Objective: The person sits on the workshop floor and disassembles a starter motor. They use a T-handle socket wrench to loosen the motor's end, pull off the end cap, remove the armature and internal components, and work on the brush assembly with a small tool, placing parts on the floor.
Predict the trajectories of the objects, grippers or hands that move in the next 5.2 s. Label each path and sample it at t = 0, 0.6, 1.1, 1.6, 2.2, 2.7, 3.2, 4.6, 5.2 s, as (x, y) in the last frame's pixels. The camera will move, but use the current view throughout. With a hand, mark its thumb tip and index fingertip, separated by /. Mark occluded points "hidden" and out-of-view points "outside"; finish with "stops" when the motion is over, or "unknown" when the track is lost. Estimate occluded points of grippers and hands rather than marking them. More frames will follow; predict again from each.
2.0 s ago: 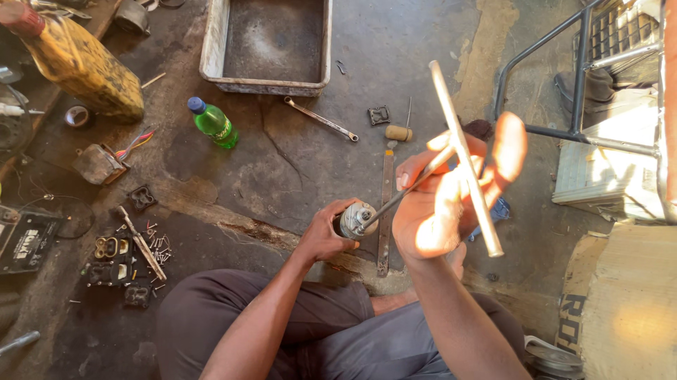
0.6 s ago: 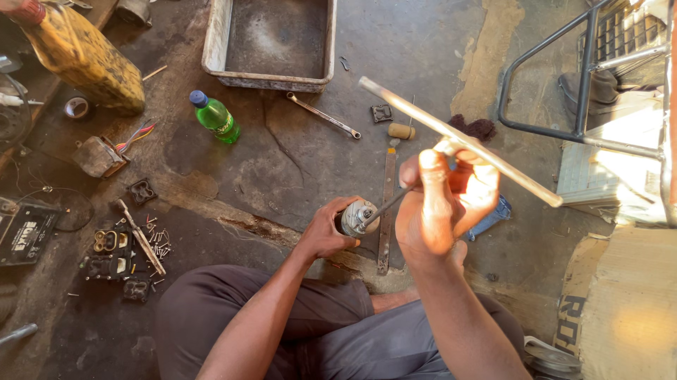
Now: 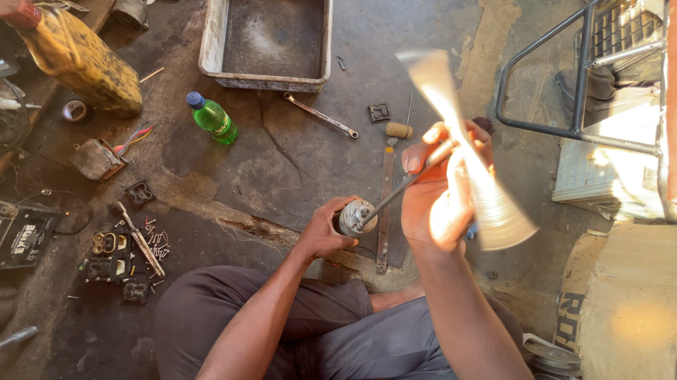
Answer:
T-handle socket wrench: (428, 166) (462, 177) (446, 151) (437, 149) (453, 172) (469, 169) (469, 180) (451, 149) (450, 158)
right hand: (456, 154)/(453, 131) (536, 165)/(547, 112) (494, 125)/(492, 101) (518, 117)/(467, 117) (493, 123)/(506, 111) (510, 128)/(522, 116) (512, 150)/(477, 118) (480, 145)/(488, 111) (526, 151)/(486, 113)

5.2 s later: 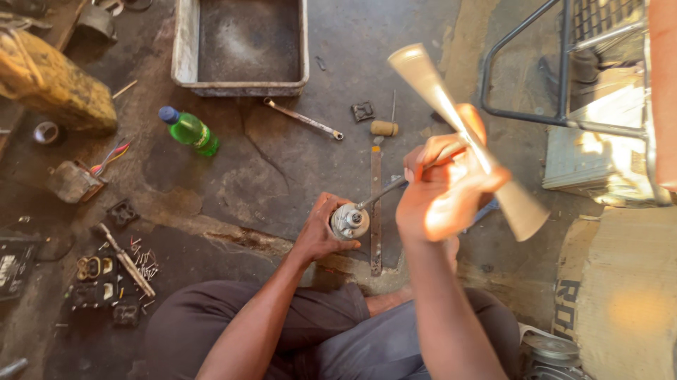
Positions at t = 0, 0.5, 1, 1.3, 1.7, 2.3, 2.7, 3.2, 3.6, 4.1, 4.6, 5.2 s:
T-handle socket wrench: (428, 166) (427, 166) (428, 166) (442, 159) (438, 165) (449, 164) (442, 171) (432, 167) (423, 160) (439, 159) (438, 155) (442, 161)
right hand: (505, 156)/(462, 117) (496, 139)/(453, 125) (497, 121)/(438, 154) (495, 152)/(453, 148) (486, 122)/(452, 125) (512, 114)/(479, 147) (489, 129)/(434, 135) (485, 119)/(443, 129) (476, 137)/(447, 144) (468, 158)/(476, 131) (472, 150)/(465, 126) (495, 158)/(474, 113)

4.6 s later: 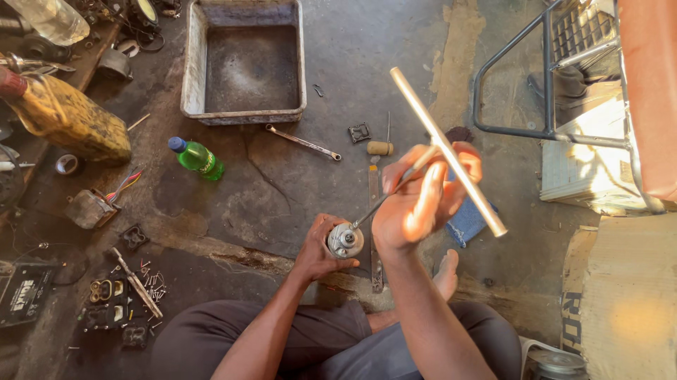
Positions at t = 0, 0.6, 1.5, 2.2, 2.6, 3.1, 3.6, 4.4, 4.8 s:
T-handle socket wrench: (413, 173) (416, 178) (414, 193) (405, 169) (405, 172) (403, 172) (398, 170) (396, 177) (394, 176)
right hand: (442, 167)/(435, 146) (462, 173)/(442, 134) (455, 140)/(431, 151) (430, 145)/(388, 163) (430, 151)/(424, 140) (427, 151)/(417, 140) (408, 152)/(414, 148) (422, 150)/(417, 146) (398, 155)/(414, 155)

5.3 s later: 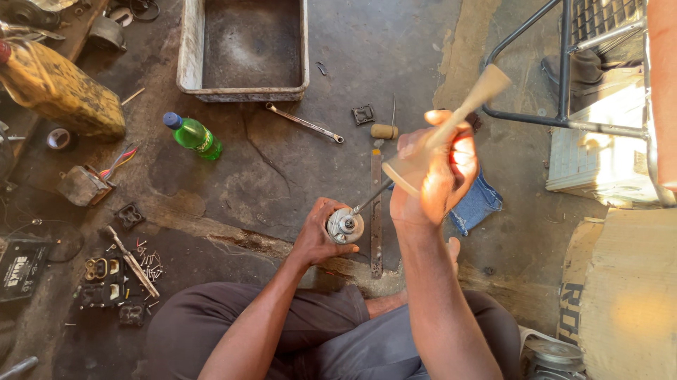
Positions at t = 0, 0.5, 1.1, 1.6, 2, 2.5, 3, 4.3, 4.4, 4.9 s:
T-handle socket wrench: (410, 167) (398, 157) (402, 158) (397, 169) (405, 160) (396, 160) (395, 161) (409, 154) (407, 153) (412, 167)
right hand: (441, 134)/(433, 123) (416, 137)/(413, 133) (422, 136)/(418, 131) (415, 137)/(419, 137) (415, 143)/(414, 144) (403, 146)/(409, 139) (395, 141)/(403, 139) (414, 126)/(418, 123) (411, 132)/(420, 127) (445, 132)/(421, 126)

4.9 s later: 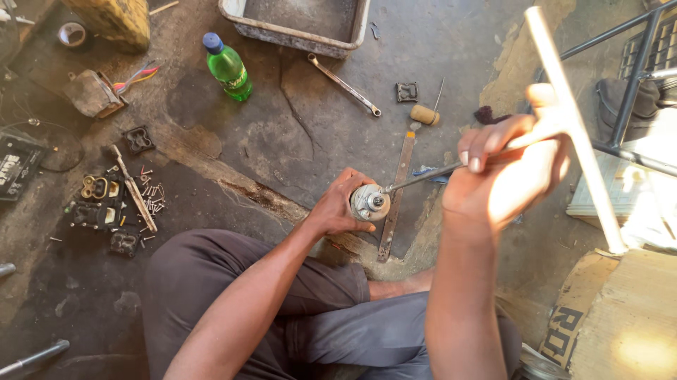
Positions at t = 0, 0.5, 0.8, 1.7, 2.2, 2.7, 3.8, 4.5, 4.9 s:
T-handle socket wrench: (487, 156) (498, 152) (493, 155) (498, 180) (502, 163) (483, 140) (485, 157) stops
black square brush holder: (406, 92) (406, 92) (406, 92) (406, 92) (406, 92) (406, 92) (338, 95) (145, 250) (145, 250)
right hand: (563, 125)/(534, 111) (564, 111)/(510, 114) (583, 152)/(582, 123) (563, 106)/(537, 160) (531, 108)/(516, 119) (475, 90)/(496, 89) (298, 125)/(296, 78) (383, 189)/(377, 177) (397, 189)/(379, 175)

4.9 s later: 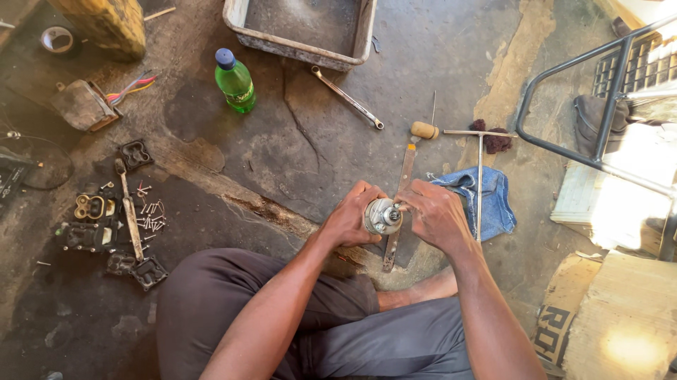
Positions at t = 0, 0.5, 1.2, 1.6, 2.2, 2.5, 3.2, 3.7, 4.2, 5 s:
long steel bolt: (400, 206) (398, 208) (399, 207) (401, 208) (404, 210) (410, 208) (411, 185) (395, 187) stops
long steel bolt: hidden hidden hidden (378, 228) (378, 228) (378, 228) (378, 228) (378, 228) (388, 224) (457, 190)
right hand: (415, 209)/(399, 195) (416, 211)/(398, 198) (419, 211)/(400, 199) (417, 214)/(403, 199) (425, 225)/(412, 204) (445, 212)/(431, 199) (422, 178)/(419, 171) (429, 217)/(428, 205) (401, 237)/(391, 226) (484, 202)/(486, 192)

